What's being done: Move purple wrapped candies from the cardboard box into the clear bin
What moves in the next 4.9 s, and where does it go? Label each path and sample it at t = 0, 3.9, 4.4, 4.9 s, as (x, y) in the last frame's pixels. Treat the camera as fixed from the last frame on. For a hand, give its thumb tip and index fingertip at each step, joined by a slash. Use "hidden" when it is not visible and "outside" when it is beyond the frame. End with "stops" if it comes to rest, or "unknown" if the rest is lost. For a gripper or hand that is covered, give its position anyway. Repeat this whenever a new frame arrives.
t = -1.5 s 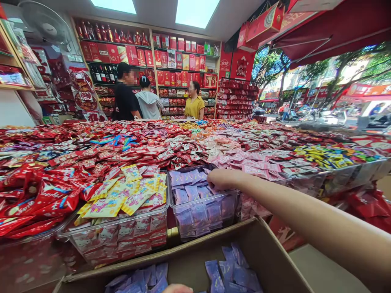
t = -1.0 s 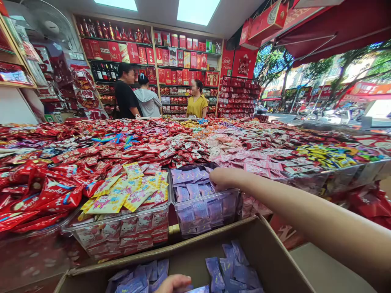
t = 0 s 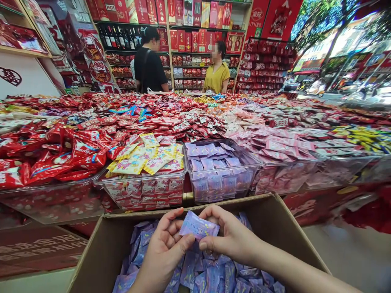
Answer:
right hand: (200, 248)/(202, 227) (196, 164)/(211, 169) (212, 179)/(209, 179) (204, 231)/(215, 240)

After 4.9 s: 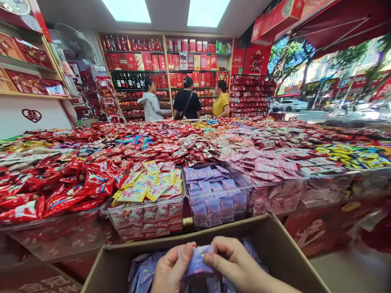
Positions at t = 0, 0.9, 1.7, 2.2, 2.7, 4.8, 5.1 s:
purple wrapped candy: (200, 260) (197, 261) (208, 264) hidden hidden hidden hidden
purple wrapped candy: hidden hidden (215, 290) (205, 276) (203, 275) (207, 260) (209, 257)
left hand: (194, 245)/(198, 244) (205, 265)/(189, 234) (211, 274)/(201, 241) (206, 276)/(204, 249) (205, 277)/(203, 252) (202, 260)/(194, 233) (201, 255)/(192, 229)
right hand: (205, 257)/(217, 268) (218, 270)/(205, 261) (211, 266)/(214, 267) (200, 189)/(200, 188) (199, 181)/(201, 181) (207, 243)/(209, 254) (213, 235)/(211, 247)

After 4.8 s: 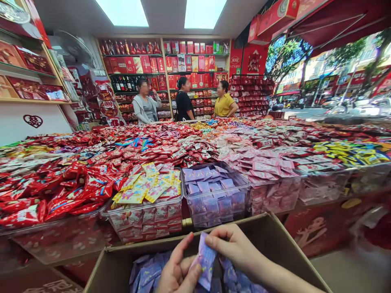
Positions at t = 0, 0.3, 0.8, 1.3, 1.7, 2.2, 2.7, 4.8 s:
purple wrapped candy: (205, 260) (207, 257) (220, 190) (210, 197) (210, 198) (210, 198) (210, 197) hidden
left hand: (200, 261)/(192, 235) (199, 256)/(191, 231) (190, 235)/(199, 219) (197, 195)/(197, 196) (200, 193)/(197, 193) (203, 196)/(199, 196) (206, 196)/(198, 196) (213, 275)/(211, 270)
right hand: (205, 244)/(208, 255) (210, 236)/(210, 248) (226, 189)/(222, 191) (209, 190)/(206, 190) (210, 192)/(209, 193) (210, 192)/(211, 195) (209, 191)/(214, 194) (207, 265)/(206, 250)

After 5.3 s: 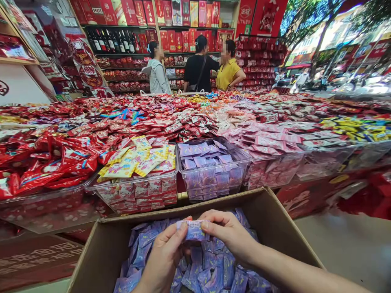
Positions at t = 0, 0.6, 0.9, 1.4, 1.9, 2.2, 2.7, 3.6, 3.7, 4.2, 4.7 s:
purple wrapped candy: (192, 230) (194, 229) (191, 231) (193, 237) (226, 215) (228, 144) (220, 160) hidden hidden hidden hidden
left hand: (188, 224)/(194, 216) (189, 224)/(191, 214) (192, 224)/(182, 204) (196, 229)/(182, 211) (211, 206)/(215, 201) (206, 161)/(208, 159) (202, 165)/(208, 165) (204, 172)/(211, 168) (204, 215)/(211, 213) unknown
right hand: (203, 226)/(202, 233) (206, 230)/(204, 232) (203, 244)/(198, 224) (201, 231)/(208, 230) (229, 201)/(228, 202) (234, 134)/(234, 134) (223, 157)/(221, 155) (227, 162)/(225, 164) (225, 202)/(223, 203) unknown

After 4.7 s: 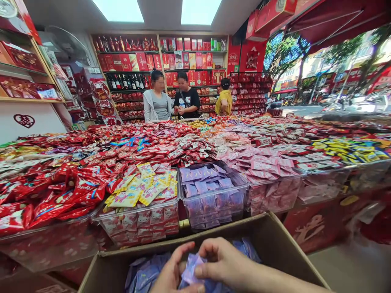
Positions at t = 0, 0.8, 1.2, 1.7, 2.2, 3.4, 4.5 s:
purple wrapped candy: (194, 269) (198, 257) (209, 252) (211, 246) (239, 166) (236, 187) hidden
purple wrapped candy: hidden hidden (185, 250) (194, 257) (192, 187) hidden (191, 169)
left hand: (203, 282)/(198, 244) (203, 260)/(198, 245) (202, 252)/(195, 239) (199, 241)/(203, 242) (203, 188)/(204, 185) (231, 179)/(229, 186) (190, 171)/(188, 166)
right hand: (198, 278)/(201, 270) (208, 274)/(213, 265) (211, 263)/(216, 255) (212, 245)/(213, 247) (246, 160)/(236, 162) (241, 180)/(231, 184) (195, 166)/(194, 165)

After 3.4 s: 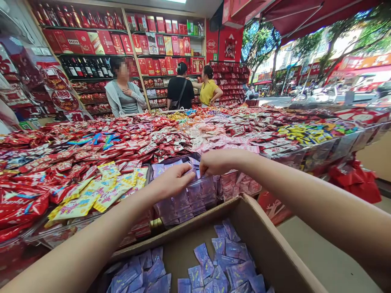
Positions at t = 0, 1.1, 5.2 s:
left hand: (198, 174)/(196, 182) (148, 171)/(148, 165) (155, 263)/(156, 277)
right hand: (210, 173)/(201, 178) (152, 165)/(154, 163) (159, 252)/(165, 262)

